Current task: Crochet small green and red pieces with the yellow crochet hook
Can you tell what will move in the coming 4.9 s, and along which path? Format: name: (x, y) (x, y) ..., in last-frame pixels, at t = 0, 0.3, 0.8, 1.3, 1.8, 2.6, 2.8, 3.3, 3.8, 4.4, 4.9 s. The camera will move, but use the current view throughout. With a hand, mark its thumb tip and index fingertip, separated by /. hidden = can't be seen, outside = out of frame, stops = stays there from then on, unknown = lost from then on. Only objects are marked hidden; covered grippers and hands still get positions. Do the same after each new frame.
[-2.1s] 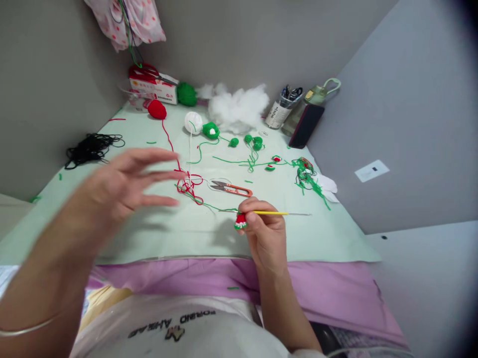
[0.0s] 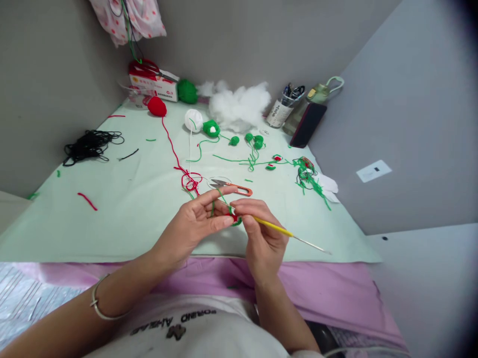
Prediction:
yellow crochet hook: (275, 228) (270, 259) (278, 260) (268, 274) (269, 258) (278, 244) (274, 257) (275, 253) (276, 224) (274, 227) (277, 224)
small red, white and green crochet piece: (236, 218) (232, 215) (224, 209) (224, 209) (221, 207) (220, 209) (219, 207) (216, 209) (224, 214) (222, 216) (223, 211)
left hand: (236, 216)/(237, 187) (235, 214)/(234, 186) (225, 212)/(226, 179) (219, 212)/(224, 182) (226, 208)/(225, 181) (226, 209)/(226, 181) (225, 209)/(225, 180) (221, 210)/(226, 181) (228, 216)/(232, 192) (228, 212)/(230, 190) (227, 204)/(231, 189)
right hand: (246, 214)/(236, 212) (246, 227)/(237, 217) (248, 235)/(238, 224) (241, 237)/(227, 232) (239, 228)/(224, 226) (244, 224)/(235, 218) (241, 228)/(229, 223) (240, 230)/(230, 224) (248, 216)/(238, 214) (245, 214)/(234, 213) (248, 213)/(238, 209)

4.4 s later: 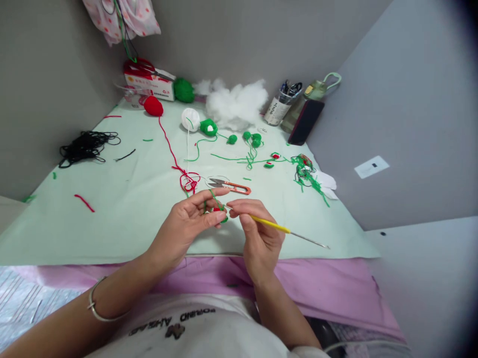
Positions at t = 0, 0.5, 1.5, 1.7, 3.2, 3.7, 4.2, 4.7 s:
yellow crochet hook: (272, 225) (275, 222) (255, 234) (271, 211) (265, 211) (281, 204) (246, 237) (265, 209)
small red, white and green crochet piece: (220, 215) (220, 210) (219, 218) (214, 212) (217, 221) (211, 216) (213, 217) (213, 223)
left hand: (226, 210)/(227, 189) (225, 203)/(229, 188) (226, 204)/(230, 192) (226, 202)/(225, 178) (228, 207)/(230, 184) (227, 202)/(229, 187) (227, 200)/(228, 183) (227, 205)/(228, 183)
right hand: (243, 213)/(232, 212) (246, 211)/(236, 207) (236, 212)/(225, 205) (240, 207)/(229, 202) (242, 202)/(232, 202) (252, 201)/(242, 202) (228, 211)/(216, 202) (242, 203)/(233, 202)

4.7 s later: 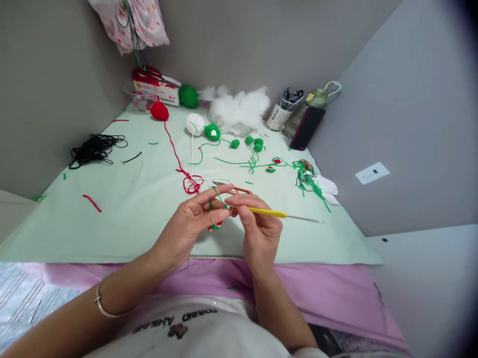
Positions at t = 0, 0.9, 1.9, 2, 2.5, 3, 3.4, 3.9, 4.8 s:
yellow crochet hook: (267, 212) (278, 217) (248, 153) (251, 152) (256, 146) (241, 157) (242, 154) (239, 156) (233, 166)
small red, white and green crochet piece: (216, 225) (223, 229) (219, 169) (218, 170) (218, 170) (224, 165) (222, 166) (221, 172) (215, 186)
left hand: (230, 207)/(231, 186) (235, 214)/(237, 193) (236, 161)/(235, 165) (235, 162)/(233, 166) (227, 158)/(225, 161) (224, 151)/(219, 155) (223, 156)/(219, 158) (223, 159)/(219, 160) (219, 166)/(215, 171)
right hand: (245, 205)/(236, 204) (259, 195)/(252, 189) (238, 156)/(237, 168) (236, 156)/(236, 168) (244, 144)/(240, 154) (226, 160)/(226, 164) (224, 158)/(225, 159) (220, 158)/(225, 162) (218, 169)/(221, 169)

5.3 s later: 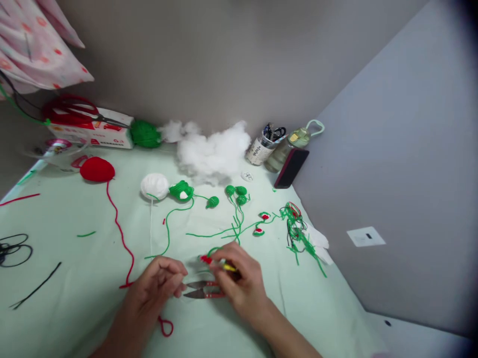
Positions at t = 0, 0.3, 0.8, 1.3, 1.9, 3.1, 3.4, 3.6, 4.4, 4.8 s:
yellow crochet hook: (229, 267) (291, 232) (260, 176) (257, 195) (248, 244) (223, 284) (216, 281) (227, 263) (235, 250) (225, 274)
small red, white and green crochet piece: (207, 261) (262, 229) (263, 224) stops
small green yarn ball with loose strand: (181, 191) (181, 191) (181, 191) (181, 191) (181, 191) (181, 191) (181, 191) (181, 191) (181, 191) (180, 200)
small metal ring: hidden hidden hidden hidden (219, 253) (202, 299) (196, 287) hidden hidden hidden
left hand: (181, 269)/(179, 277) (179, 269)/(177, 280) (189, 280)/(182, 294) (185, 280)/(181, 293) (193, 297)/(192, 287) (201, 292)/(197, 304) (198, 284)/(193, 289) (180, 278)/(177, 280) (168, 254)/(163, 258) (190, 282)/(187, 289)
right hand: (218, 263)/(213, 261) (276, 231)/(275, 222) (256, 177)/(253, 181) unknown

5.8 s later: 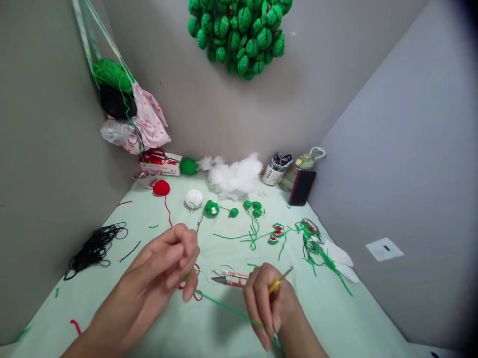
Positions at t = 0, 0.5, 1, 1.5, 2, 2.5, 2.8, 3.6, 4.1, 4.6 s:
yellow crochet hook: (274, 286) (255, 246) (257, 252) (252, 245) (245, 244) (247, 245) (246, 245) (243, 248) (265, 252) (250, 269)
left hand: (184, 241)/(179, 264) (201, 251)/(205, 239) (209, 232)/(214, 264) (222, 237)/(228, 229) (225, 242)/(223, 227) (224, 242)/(223, 229) (227, 247)/(226, 231) (227, 246)/(223, 229) (222, 240)/(217, 224) (227, 244)/(224, 235)
right hand: (277, 329)/(269, 332) (237, 259)/(236, 264) (233, 260)/(233, 266) (230, 243)/(230, 249) (227, 243)/(226, 249) (228, 245)/(227, 250) (228, 244)/(229, 252) (227, 246)/(226, 252) (261, 242)/(242, 251) (233, 253)/(224, 247)

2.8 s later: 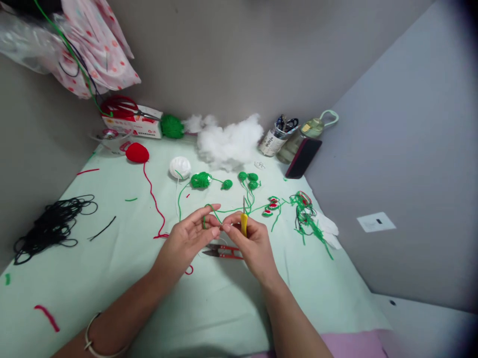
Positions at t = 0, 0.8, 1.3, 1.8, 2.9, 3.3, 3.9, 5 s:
yellow crochet hook: (244, 224) (241, 227) (268, 233) (249, 252) (247, 225) (244, 251) (265, 269) (257, 259)
left hand: (222, 226)/(220, 207) (221, 225)/(216, 204) (216, 219)/(209, 199) (222, 225)/(218, 213) (208, 213)/(212, 206) (224, 227)/(220, 205) (233, 239)/(229, 209) (228, 234)/(222, 205)
right hand: (223, 223)/(223, 231) (222, 225)/(220, 230) (265, 223)/(240, 231) (229, 234)/(218, 228) (226, 232)/(221, 235) (228, 235)/(218, 228) (235, 241)/(226, 240) (231, 240)/(221, 232)

